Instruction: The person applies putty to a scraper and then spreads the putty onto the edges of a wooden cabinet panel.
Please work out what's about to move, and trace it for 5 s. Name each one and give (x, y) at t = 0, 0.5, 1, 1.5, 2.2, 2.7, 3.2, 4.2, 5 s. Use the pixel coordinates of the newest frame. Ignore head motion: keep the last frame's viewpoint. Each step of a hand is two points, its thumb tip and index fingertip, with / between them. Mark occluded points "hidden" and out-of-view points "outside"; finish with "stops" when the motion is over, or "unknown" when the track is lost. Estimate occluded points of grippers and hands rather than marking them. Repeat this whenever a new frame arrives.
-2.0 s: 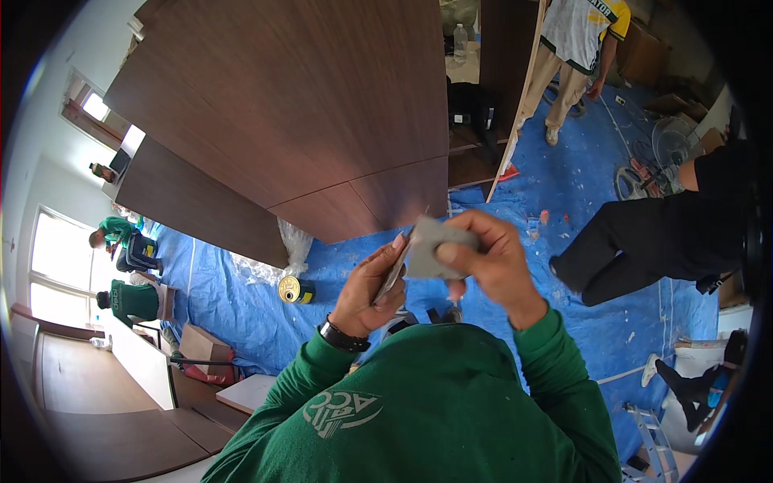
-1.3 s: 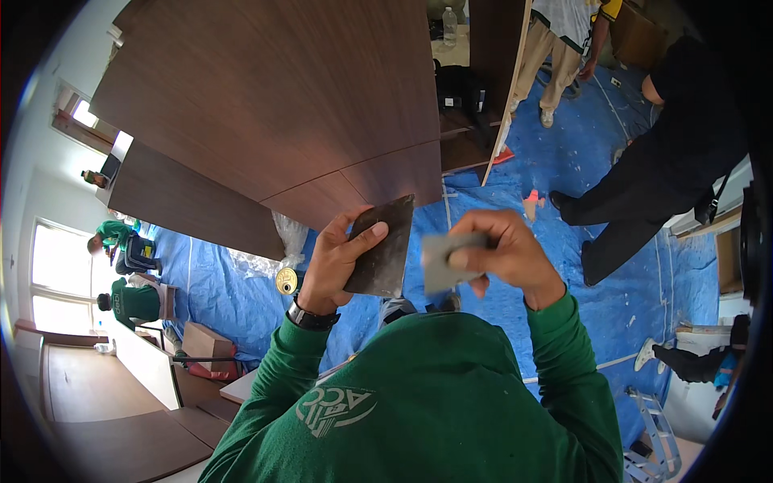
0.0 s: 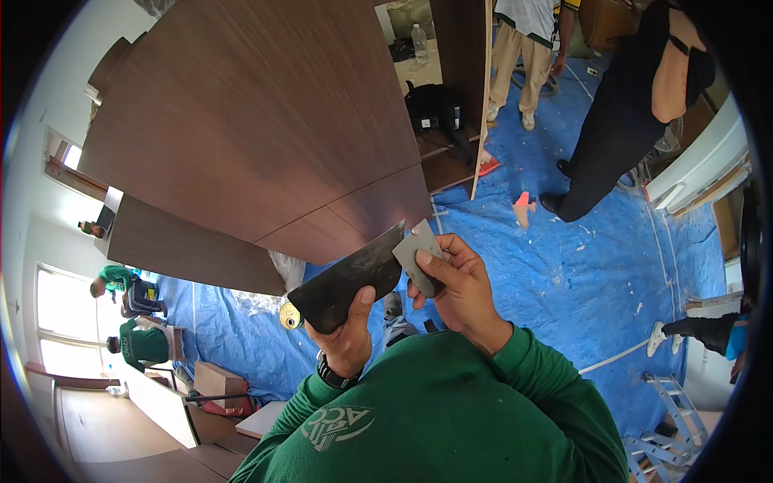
large dark metal scraper: (348, 280) (352, 284) (356, 283) (341, 292) (342, 297) (336, 267) (371, 296) (346, 261) (350, 258)
small gray putty spreader: (420, 256) (426, 249) (432, 248) (423, 250) (419, 253) (436, 249) (398, 263) (402, 273) (424, 240)
left hand: (364, 293)/(345, 271) (369, 293)/(351, 277) (362, 291)/(337, 284) (357, 302)/(335, 282) (356, 307)/(334, 295) (326, 275)/(306, 256) (366, 283)/(382, 285) (333, 260)/(329, 256) (336, 260)/(328, 250)
right hand: (425, 252)/(422, 247) (429, 246)/(425, 240) (433, 252)/(433, 243) (427, 250)/(423, 244) (421, 253)/(419, 247) (438, 252)/(435, 240) (399, 269)/(396, 258) (402, 279)/(403, 264) (419, 245)/(417, 231)

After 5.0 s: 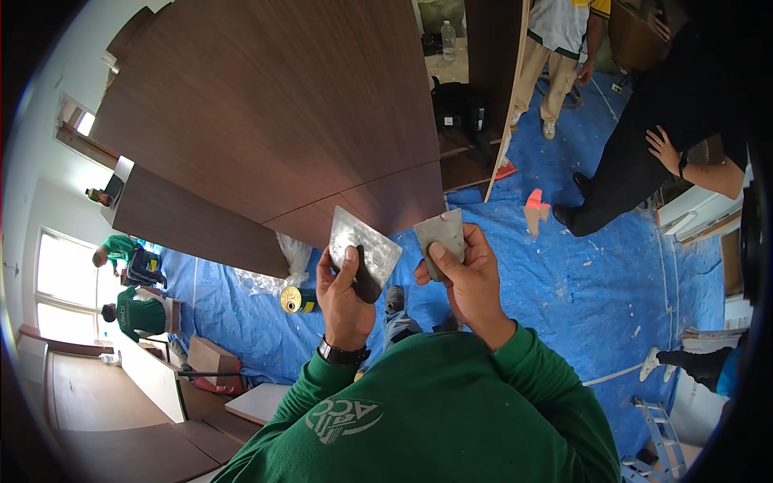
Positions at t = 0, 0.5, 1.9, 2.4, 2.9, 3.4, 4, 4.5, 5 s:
large dark metal scraper: (362, 251) (362, 256) (361, 265) (366, 263) (364, 265) (373, 267) (388, 275) (393, 280) (386, 272)
small gray putty spreader: (441, 242) (433, 265) (421, 282) (441, 278) (435, 290) (448, 294) (445, 305) (449, 308) (457, 303)
left hand: (349, 251)/(341, 240) (359, 256)/(318, 240) (356, 266)/(318, 244) (358, 264)/(322, 244) (364, 269)/(313, 246) (360, 264)/(335, 237) (377, 268)/(363, 240) (389, 272)/(380, 246) (380, 262)/(372, 237)
right hand: (436, 246)/(435, 231) (420, 275)/(421, 255) (427, 290)/(425, 277) (436, 280)/(427, 261) (423, 306)/(414, 281) (437, 308)/(443, 305) (433, 313)/(430, 305) (450, 310)/(437, 300) (468, 306)/(463, 301)

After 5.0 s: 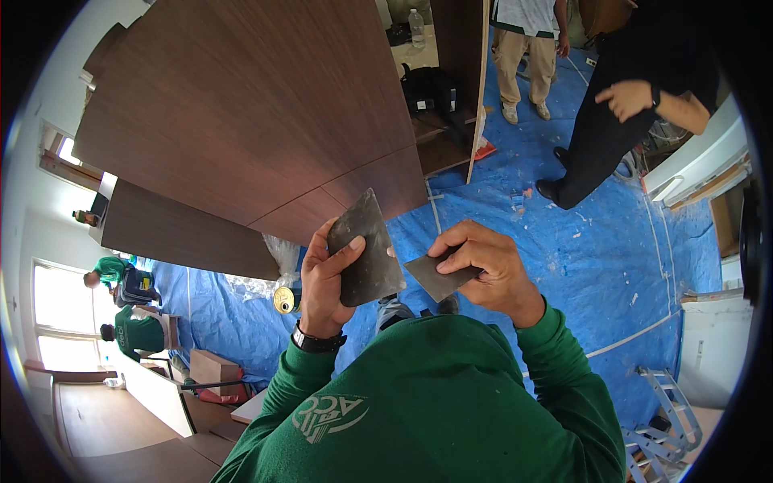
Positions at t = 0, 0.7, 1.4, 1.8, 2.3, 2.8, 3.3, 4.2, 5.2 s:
large dark metal scraper: (366, 250) (377, 236) (359, 237) (374, 257) (362, 254) (375, 265) (373, 249) (354, 225) (364, 234)
small gray putty spreader: (440, 273) (444, 261) (434, 253) (429, 248) (440, 229) (426, 226) (437, 236) (429, 222) (432, 251)
left hand: (358, 241)/(348, 217) (370, 231)/(346, 208) (365, 247)/(319, 233) (389, 271)/(352, 263) (352, 245)/(328, 227) (376, 253)/(412, 255) (368, 224)/(375, 219) (340, 210)/(338, 203) (349, 226)/(332, 214)
right hand: (452, 276)/(445, 269) (440, 264)/(440, 258) (436, 243)/(429, 254) (430, 239)/(423, 247) (447, 220)/(439, 228) (427, 222)/(423, 230) (429, 231)/(433, 236) (437, 222)/(424, 215) (424, 268)/(427, 257)

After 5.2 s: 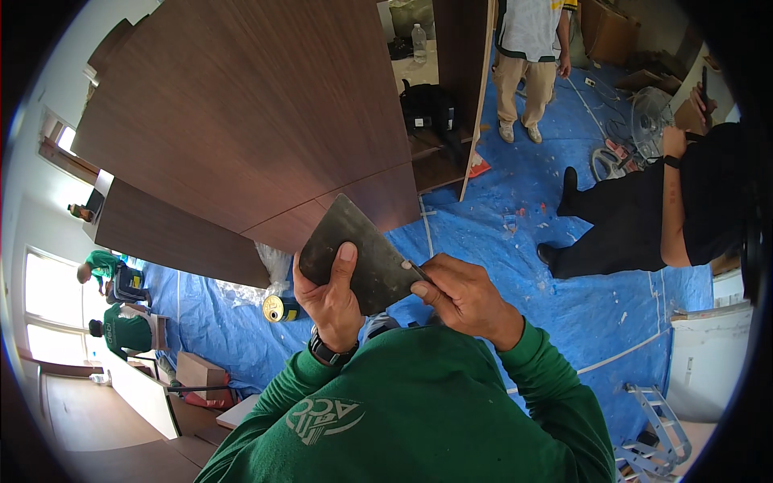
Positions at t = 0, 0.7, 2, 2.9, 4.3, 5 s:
large dark metal scraper: (358, 256) (365, 252) (401, 201) (355, 169) (369, 151) (374, 168)
small gray putty spreader: (423, 275) (442, 272) (451, 249) (445, 197) (509, 326) (510, 330)
left hand: (343, 248)/(327, 235) (350, 232)/(358, 225) (389, 180)/(392, 178) (335, 145)/(350, 146) (359, 140)/(360, 135) (364, 156)/(364, 152)
right hand: (415, 291)/(418, 280) (435, 278)/(426, 274) (457, 227)/(429, 239) (457, 188)/(447, 197) (505, 325)/(508, 326) (504, 331)/(511, 327)

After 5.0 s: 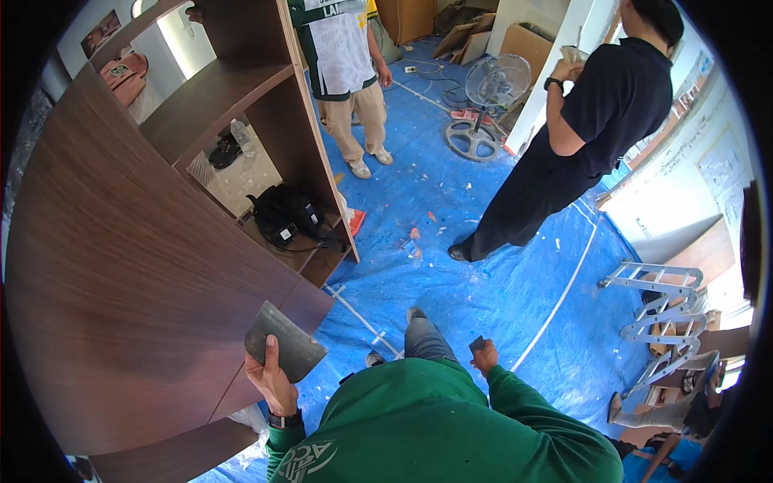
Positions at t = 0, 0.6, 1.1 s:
large dark metal scraper: (285, 342) (357, 223) (402, 143)
small gray putty spreader: (477, 345) (489, 280) (471, 227)
left hand: (269, 339)/(265, 332) (350, 216)/(342, 211) (398, 135)/(391, 134)
right hand: (473, 351)/(476, 343) (492, 285)/(492, 268) (471, 228)/(470, 219)

